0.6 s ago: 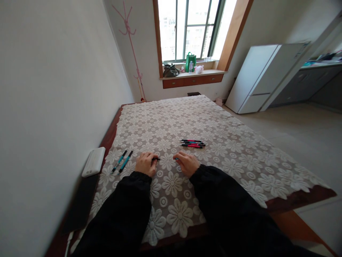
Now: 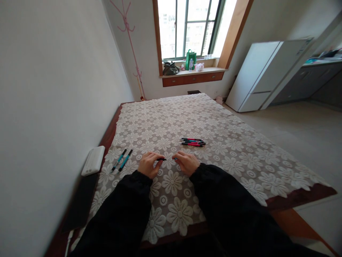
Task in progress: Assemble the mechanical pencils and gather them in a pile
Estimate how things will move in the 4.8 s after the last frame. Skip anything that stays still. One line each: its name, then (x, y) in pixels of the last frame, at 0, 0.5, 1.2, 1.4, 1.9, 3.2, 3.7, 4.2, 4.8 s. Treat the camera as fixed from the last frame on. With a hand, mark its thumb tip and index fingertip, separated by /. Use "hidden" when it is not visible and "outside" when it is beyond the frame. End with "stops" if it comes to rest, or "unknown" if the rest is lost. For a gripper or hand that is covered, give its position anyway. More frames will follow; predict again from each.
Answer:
teal mechanical pencil: (177, 158) (173, 163) (171, 164) (172, 162) (173, 163) (170, 155) (167, 157) stops
left hand: (161, 161)/(164, 159) (165, 164)/(166, 161) (167, 166)/(168, 161) (167, 164)/(165, 158) (164, 162)/(163, 164) (156, 155)/(158, 161) (153, 152)/(152, 164) (155, 150)/(149, 163) (156, 152)/(152, 164)
right hand: (177, 161)/(172, 160) (173, 166)/(171, 160) (172, 164)/(170, 164) (173, 163)/(171, 163) (173, 163)/(171, 163) (175, 158)/(175, 156) (176, 157)/(177, 157) (177, 157)/(178, 157) (177, 157)/(180, 161)

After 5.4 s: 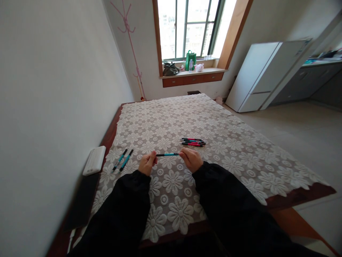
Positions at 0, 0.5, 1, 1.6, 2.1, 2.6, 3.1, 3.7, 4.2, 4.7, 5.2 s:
teal mechanical pencil: (169, 154) (169, 155) (170, 157) (171, 156) (190, 146) stops
teal mechanical pencil: (127, 160) (127, 160) (127, 160) (127, 160) (127, 160) (128, 157) (138, 152) (167, 157) (170, 157) stops
left hand: (156, 152)/(155, 164) (158, 153)/(155, 163) (162, 158)/(160, 165) (162, 159)/(163, 160) (145, 157)/(149, 148) (130, 157)/(131, 152) (142, 151)/(142, 142) (161, 156)/(157, 154) (160, 158)/(159, 158) (161, 160)/(158, 166) (159, 159)/(158, 168)
right hand: (179, 153)/(182, 158) (178, 156)/(179, 156) (179, 156)/(181, 160) (179, 152)/(185, 159) (197, 148)/(199, 148) (199, 148)/(200, 146) (198, 148)/(199, 146) (173, 160)/(173, 160) (177, 155)/(182, 164) (176, 156)/(184, 162) (175, 160)/(178, 162)

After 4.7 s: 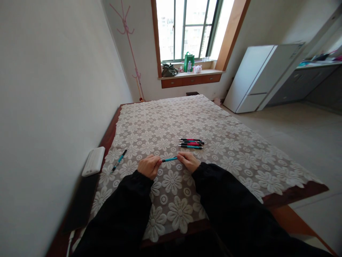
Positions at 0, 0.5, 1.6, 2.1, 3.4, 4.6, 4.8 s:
teal mechanical pencil: (170, 159) (169, 159) (171, 164) (169, 165) (172, 163) (178, 158) (178, 157)
left hand: (161, 160)/(158, 166) (159, 158)/(158, 168) (166, 165)/(166, 162) (164, 163)/(162, 169) (166, 165)/(166, 163) (158, 159)/(162, 158) (161, 161)/(164, 160)
right hand: (176, 156)/(184, 162) (175, 159)/(177, 162) (173, 166)/(175, 169) (172, 167)/(174, 168) (173, 165)/(171, 162) (179, 158)/(176, 158) (181, 157)/(175, 154)

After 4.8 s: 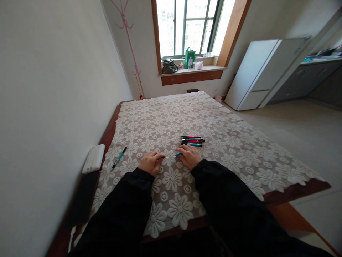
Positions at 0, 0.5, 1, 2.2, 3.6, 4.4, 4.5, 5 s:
thin white lead tube: (169, 156) (171, 157) (171, 158) (175, 163) (174, 167) stops
right hand: (181, 154)/(175, 151) (175, 159)/(171, 154) (178, 156)/(178, 157) (180, 156)/(177, 156) (178, 161)/(174, 160) (180, 155)/(175, 155) (181, 155)/(176, 153) (176, 166)/(177, 165)

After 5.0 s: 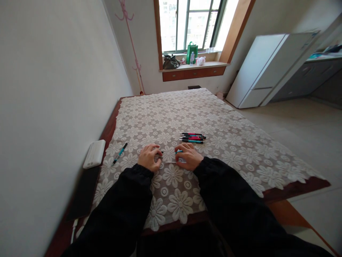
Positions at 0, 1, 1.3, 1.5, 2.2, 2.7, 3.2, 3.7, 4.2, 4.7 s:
thin white lead tube: (174, 163) (173, 161) (172, 159) (170, 159) (174, 161) (172, 159) (169, 153) stops
left hand: (159, 159)/(161, 156) (159, 159)/(163, 155) (161, 158)/(162, 157) (162, 159)/(163, 159) (166, 161)/(166, 161) (164, 159)/(165, 160) (160, 155)/(161, 155) (160, 154)/(161, 154) (163, 155)/(167, 154) (163, 154)/(166, 154)
right hand: (177, 162)/(178, 161) (177, 160)/(177, 159) (177, 157)/(177, 157) (177, 157)/(177, 157) (177, 154)/(175, 154) (183, 149)/(181, 148) (183, 150)/(180, 150) (180, 152)/(178, 151) (179, 154)/(175, 148) (177, 153)/(178, 152)

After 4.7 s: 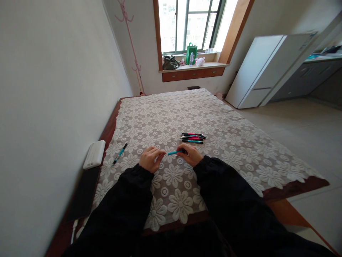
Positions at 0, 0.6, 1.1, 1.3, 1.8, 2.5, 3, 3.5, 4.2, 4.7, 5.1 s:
teal mechanical pencil: (176, 152) (177, 151) (180, 152) (180, 155) (179, 155) (179, 156) (179, 158) (179, 160) (178, 161) stops
left hand: (163, 155)/(165, 154) (162, 155)/(164, 154) (158, 156)/(159, 157) (159, 158)/(159, 158) (159, 158)/(160, 158) (160, 158)/(161, 159) (163, 159)/(164, 159) (166, 158)/(166, 158) (165, 160)/(171, 159) stops
right hand: (177, 153)/(177, 152) (179, 151)/(177, 150) (179, 156)/(177, 152) (179, 157)/(176, 156) (178, 157)/(176, 157) (178, 157)/(176, 156) (176, 159)/(176, 158) (175, 159)/(175, 158) (173, 159)/(173, 159) (172, 160)/(174, 159) (171, 162)/(175, 160)

